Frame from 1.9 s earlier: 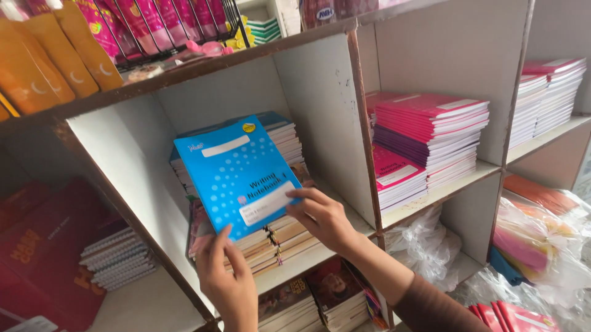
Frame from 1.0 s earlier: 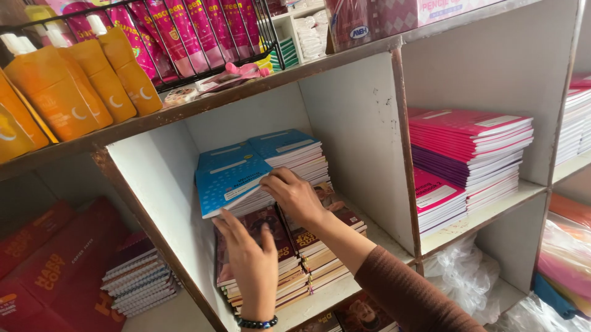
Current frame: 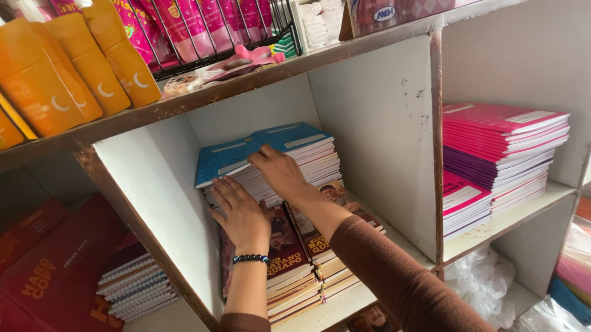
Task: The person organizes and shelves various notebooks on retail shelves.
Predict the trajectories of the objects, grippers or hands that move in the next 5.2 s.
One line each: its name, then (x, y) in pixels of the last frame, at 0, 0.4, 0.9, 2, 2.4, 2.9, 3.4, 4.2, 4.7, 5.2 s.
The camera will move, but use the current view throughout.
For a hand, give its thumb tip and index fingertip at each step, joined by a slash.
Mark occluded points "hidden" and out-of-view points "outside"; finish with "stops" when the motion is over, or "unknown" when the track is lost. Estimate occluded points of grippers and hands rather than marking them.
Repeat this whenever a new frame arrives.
blue writing notebook: hidden hidden hidden outside outside outside outside outside outside (393, 276)
left hand: (263, 204)/(224, 177) (251, 200)/(223, 173) (250, 197)/(225, 170) outside outside outside outside unknown
right hand: (260, 166)/(252, 159) (261, 178)/(249, 164) (260, 180)/(247, 162) outside outside outside outside outside unknown

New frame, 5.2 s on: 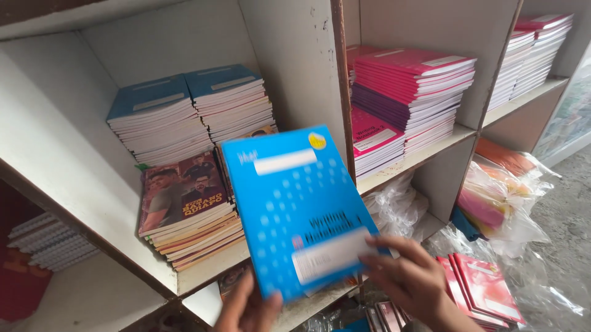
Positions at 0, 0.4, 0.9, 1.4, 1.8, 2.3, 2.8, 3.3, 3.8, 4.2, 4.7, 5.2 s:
blue writing notebook: (300, 212) (243, 92) (230, 90) (225, 82) (225, 81) (223, 80) (221, 79) (213, 84) stops
blue writing notebook: (392, 307) (392, 307) (392, 307) (392, 307) (392, 307) (392, 307) (392, 307) (392, 307) (392, 307) (392, 307) outside (372, 303)
right hand: (366, 272)/(367, 256) (291, 122)/(288, 107) (274, 89)/(272, 74) (280, 105)/(264, 80) (275, 113)/(257, 84) (272, 110)/(255, 83) (268, 107)/(253, 82) (298, 153)/(290, 137) outside outside outside outside

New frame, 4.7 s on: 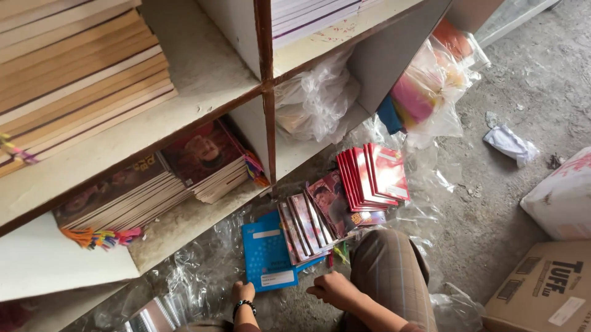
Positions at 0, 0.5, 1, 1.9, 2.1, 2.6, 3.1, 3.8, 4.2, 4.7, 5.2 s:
blue writing notebook: (269, 255) (270, 242) (263, 273) hidden hidden hidden hidden hidden hidden hidden hidden
left hand: (249, 278)/(241, 278) (261, 270)/(255, 267) (250, 284)/(246, 274) outside unknown
right hand: (308, 292)/(315, 293) (310, 260)/(313, 239) (295, 269)/(289, 245) (174, 210)/(143, 147) outside unknown

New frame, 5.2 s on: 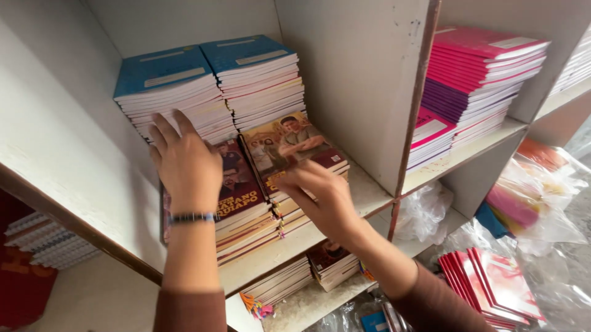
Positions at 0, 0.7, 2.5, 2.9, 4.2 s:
blue writing notebook: (374, 323) (374, 323) outside (341, 253) (257, 62)
left hand: (205, 149)/(167, 114) outside unknown
right hand: (284, 190)/(280, 181) outside outside (421, 302)/(416, 251) (306, 93)/(299, 56)

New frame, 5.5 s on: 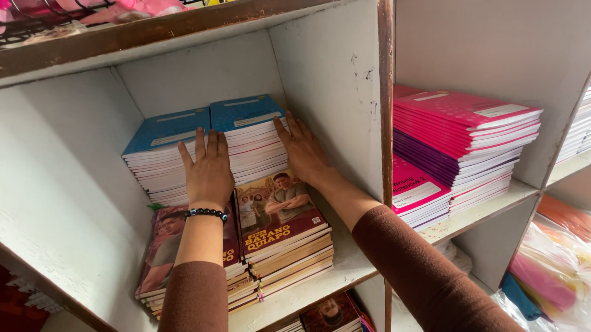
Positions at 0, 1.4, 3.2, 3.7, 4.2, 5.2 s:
blue writing notebook: outside outside outside outside outside (177, 154)
left hand: (217, 165)/(218, 133) outside unknown
right hand: (300, 155)/(276, 116) outside outside outside outside (226, 171)/(217, 162)

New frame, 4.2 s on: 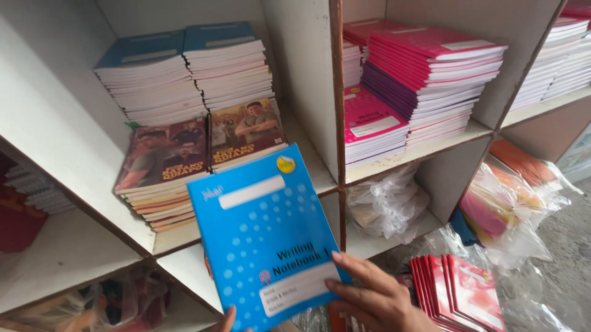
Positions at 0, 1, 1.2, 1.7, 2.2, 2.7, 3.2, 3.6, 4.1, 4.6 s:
blue writing notebook: (268, 238) (157, 68) (154, 61) (154, 54) (156, 52) (158, 49) (159, 44) (156, 42) (156, 42) hidden
right hand: (334, 305)/(329, 281) (202, 81)/(192, 71) (196, 73)/(187, 62) (207, 88)/(171, 56) (211, 90)/(176, 54) (199, 84)/(173, 54) (192, 82)/(172, 53) (204, 111)/(181, 89) (389, 308)/(394, 312) outside

